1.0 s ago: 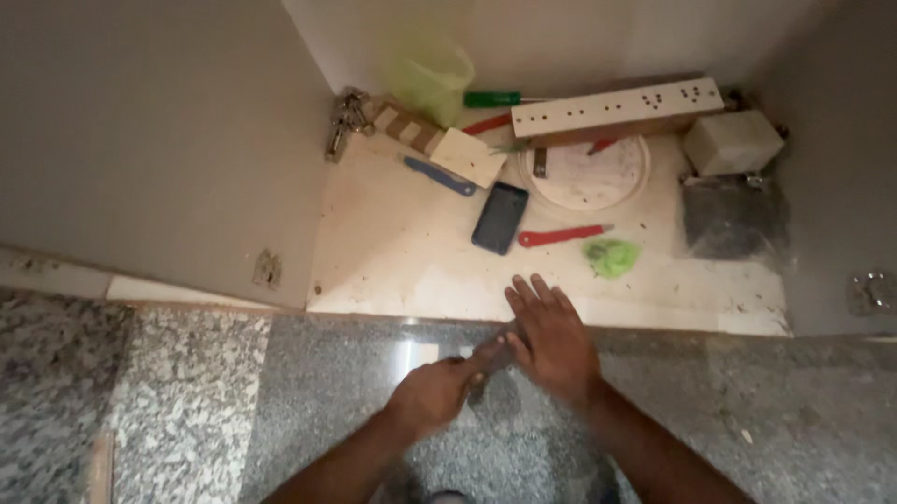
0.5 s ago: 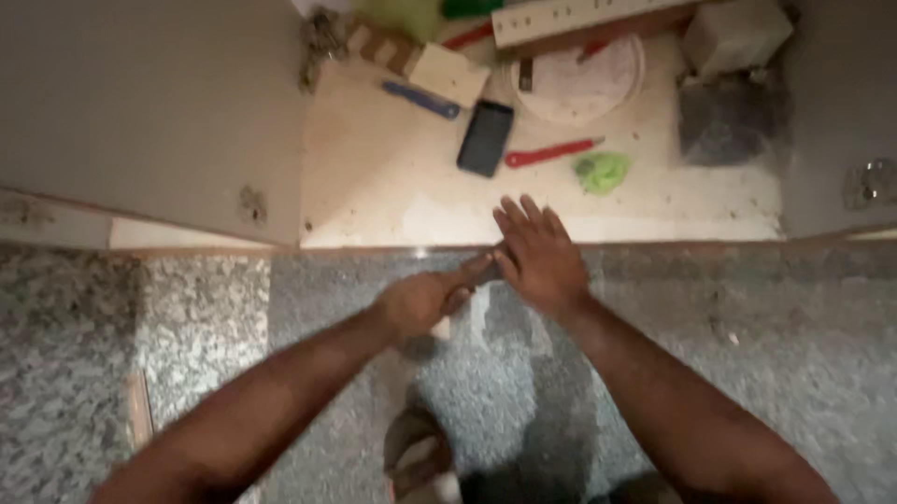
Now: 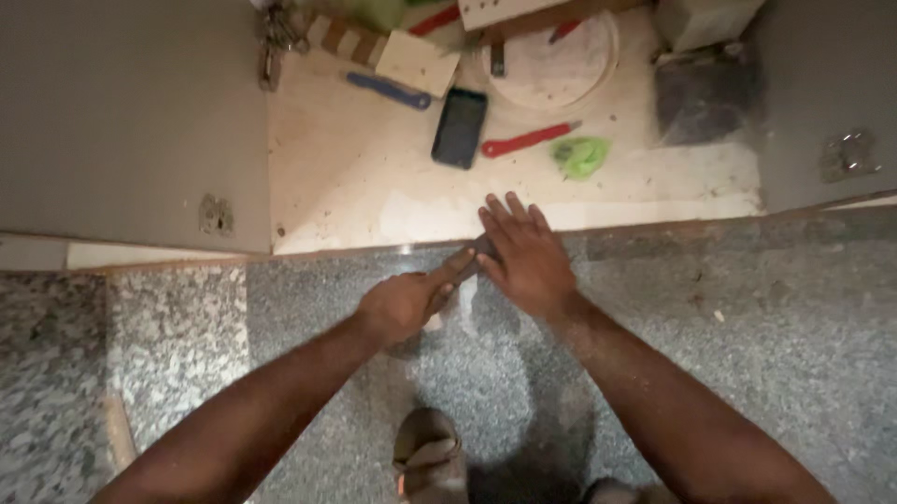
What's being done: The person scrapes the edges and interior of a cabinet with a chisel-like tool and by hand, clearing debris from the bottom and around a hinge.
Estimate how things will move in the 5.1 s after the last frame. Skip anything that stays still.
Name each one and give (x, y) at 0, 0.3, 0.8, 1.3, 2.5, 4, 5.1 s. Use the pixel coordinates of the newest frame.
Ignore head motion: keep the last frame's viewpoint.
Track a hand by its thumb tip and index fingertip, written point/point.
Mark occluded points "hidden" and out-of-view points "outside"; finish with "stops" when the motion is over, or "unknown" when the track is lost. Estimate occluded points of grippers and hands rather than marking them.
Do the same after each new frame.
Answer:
flat dark metal chisel blade: (465, 265) (468, 255) (473, 246) (477, 248) (495, 220) (498, 239) (506, 232)
left hand: (456, 287)/(467, 248) (456, 284)/(467, 243) (456, 282)/(474, 234) (459, 286)/(475, 226) (467, 270)/(488, 225) (482, 261)/(497, 214) (482, 254)/(506, 208)
right hand: (479, 258)/(485, 207) (482, 276)/(497, 224) (492, 235)/(485, 240) (499, 227)/(497, 234) (509, 212)/(498, 226) (514, 208)/(504, 229) (524, 208)/(517, 221)

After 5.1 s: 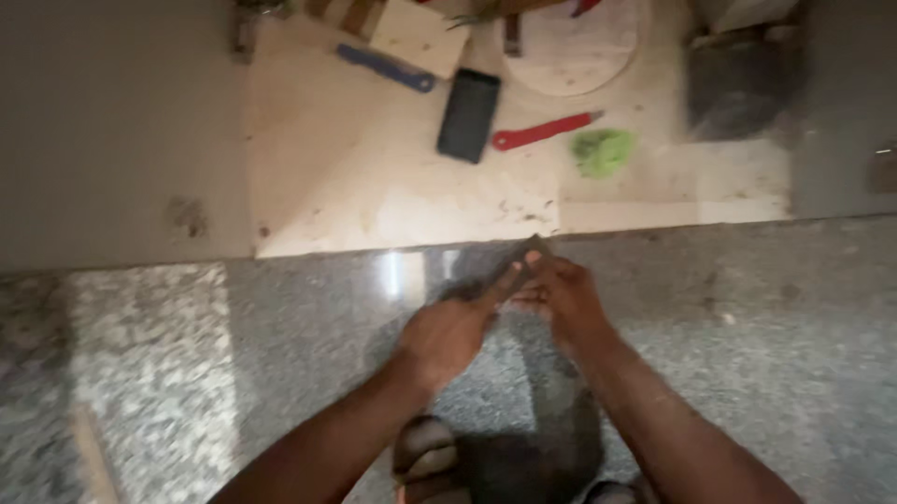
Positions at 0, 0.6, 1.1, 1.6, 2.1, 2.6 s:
flat dark metal chisel blade: (512, 273) (513, 267) (521, 273) (537, 258) (512, 268) (490, 269)
left hand: (484, 303)/(514, 249) (492, 308)/(518, 254) (506, 308)/(520, 249) (519, 299)/(548, 233) (492, 319)/(508, 261) (465, 318)/(494, 259)
right hand: (533, 244)/(524, 253) (539, 248)/(531, 260) (546, 245)/(535, 252) (554, 246)/(543, 258) (534, 257)/(519, 268) (509, 257)/(494, 268)

